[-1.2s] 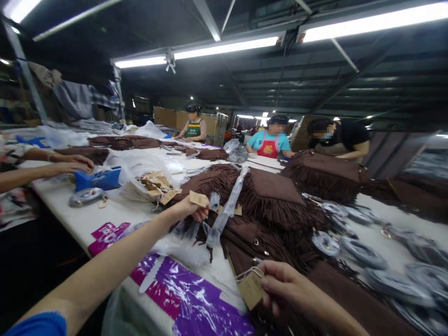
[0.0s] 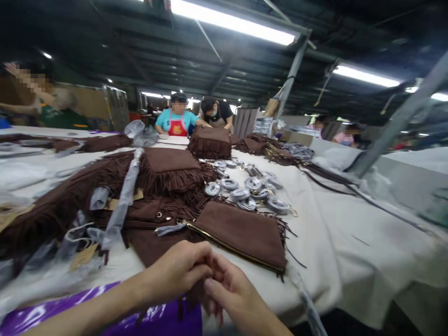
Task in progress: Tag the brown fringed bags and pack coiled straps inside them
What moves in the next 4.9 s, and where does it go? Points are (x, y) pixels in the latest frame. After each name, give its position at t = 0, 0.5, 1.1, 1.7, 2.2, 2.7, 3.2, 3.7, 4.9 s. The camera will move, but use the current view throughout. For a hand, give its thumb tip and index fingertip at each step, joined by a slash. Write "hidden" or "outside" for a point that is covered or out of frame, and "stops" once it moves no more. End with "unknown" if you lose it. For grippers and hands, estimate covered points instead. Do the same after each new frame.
kraft paper hang tag: (266, 316) outside outside (275, 335) hidden hidden hidden hidden outside
left hand: (208, 272)/(212, 278) (294, 282)/(286, 273) (283, 284)/(277, 295) outside/(264, 311) (254, 309)/(251, 324) (257, 307)/(263, 329) (258, 313)/(268, 329) (250, 318)/(270, 324) (248, 284)/(253, 285)
right hand: (201, 285)/(194, 266) (345, 320)/(337, 335) (310, 323)/outside (260, 271)/(256, 278) (279, 297)/(273, 296) (270, 301)/(266, 303) (268, 297)/(265, 306) (261, 295)/(260, 314) (252, 280)/(253, 294)

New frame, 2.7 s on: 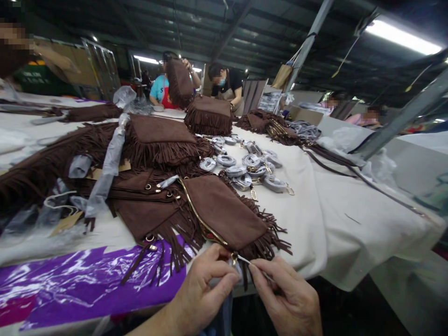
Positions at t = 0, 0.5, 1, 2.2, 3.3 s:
brown fringed bag with gold zipper: (225, 213) (225, 213) (225, 215) (227, 211) (219, 204)
left hand: (237, 275)/(242, 293) (238, 279)/(246, 293) (230, 284)/(249, 289) (232, 253)/(236, 255) (235, 243)/(228, 249)
right hand: (252, 269)/(248, 270) (250, 265)/(246, 273) (243, 263)/(241, 279) (235, 250)/(235, 262) (265, 280)/(255, 278)

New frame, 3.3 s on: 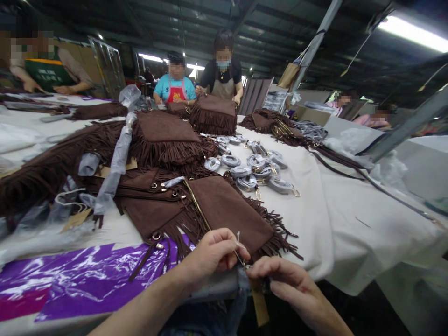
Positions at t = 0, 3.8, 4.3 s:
left hand: (243, 245)/(235, 250) (21, 252)/(43, 242) (65, 253)/(82, 228)
right hand: (274, 282)/(263, 280) (126, 239)/(122, 247) (127, 234)/(130, 239)

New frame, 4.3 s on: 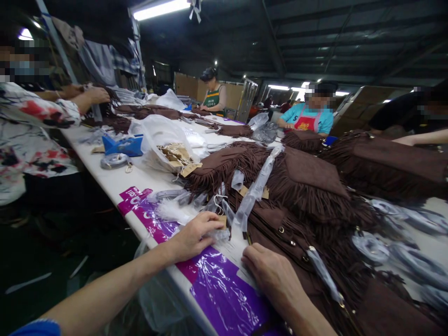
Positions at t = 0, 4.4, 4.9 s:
brown fringed bag with gold zipper: (395, 313) outside outside
left hand: (211, 239)/(226, 229) outside outside

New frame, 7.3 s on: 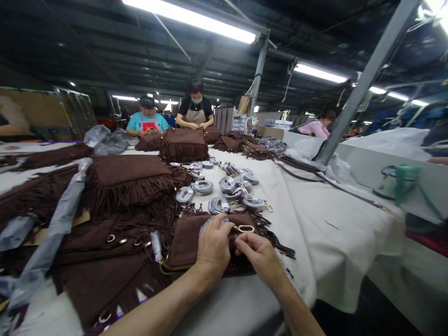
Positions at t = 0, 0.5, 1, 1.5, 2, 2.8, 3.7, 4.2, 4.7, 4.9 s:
brown fringed bag with gold zipper: (206, 243) (207, 240) (207, 243) (205, 245) (205, 245) (205, 245) (205, 245) (218, 248) (218, 247) (218, 256)
coiled wrapped strap with gold clasp: (214, 229) (213, 230) (219, 236) (217, 238) (219, 240) (221, 244) (219, 245) (220, 282) hidden hidden
left hand: (225, 235)/(234, 228) (227, 238)/(236, 234) (235, 236)/(237, 243) (239, 234)/(243, 241) (243, 247)/(247, 252) (246, 251)/(248, 256) (211, 250)/(211, 247) (205, 235)/(205, 239) (202, 261)/(202, 265) (182, 257)/(194, 257)
right hand: (237, 239)/(239, 252) (235, 237)/(239, 248) (237, 240)/(245, 247) (255, 257)/(256, 249) (262, 250)/(260, 247) (257, 255)/(252, 256) (228, 260)/(223, 250) (242, 292)/(227, 291) (229, 268)/(216, 261) (248, 300)/(231, 289)

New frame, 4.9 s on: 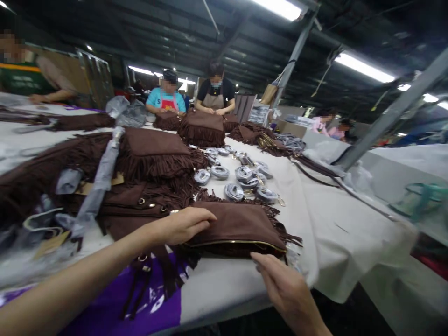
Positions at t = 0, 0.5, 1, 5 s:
brown fringed bag with gold zipper: (234, 229) (234, 229) (234, 230) (199, 218)
left hand: (205, 224)/(214, 226) (169, 237)/(168, 236) (167, 219)/(166, 221) (172, 243)/(174, 251)
right hand: (259, 266)/(245, 256) (184, 260)/(172, 245) (165, 251)/(159, 254) (220, 251)/(223, 255)

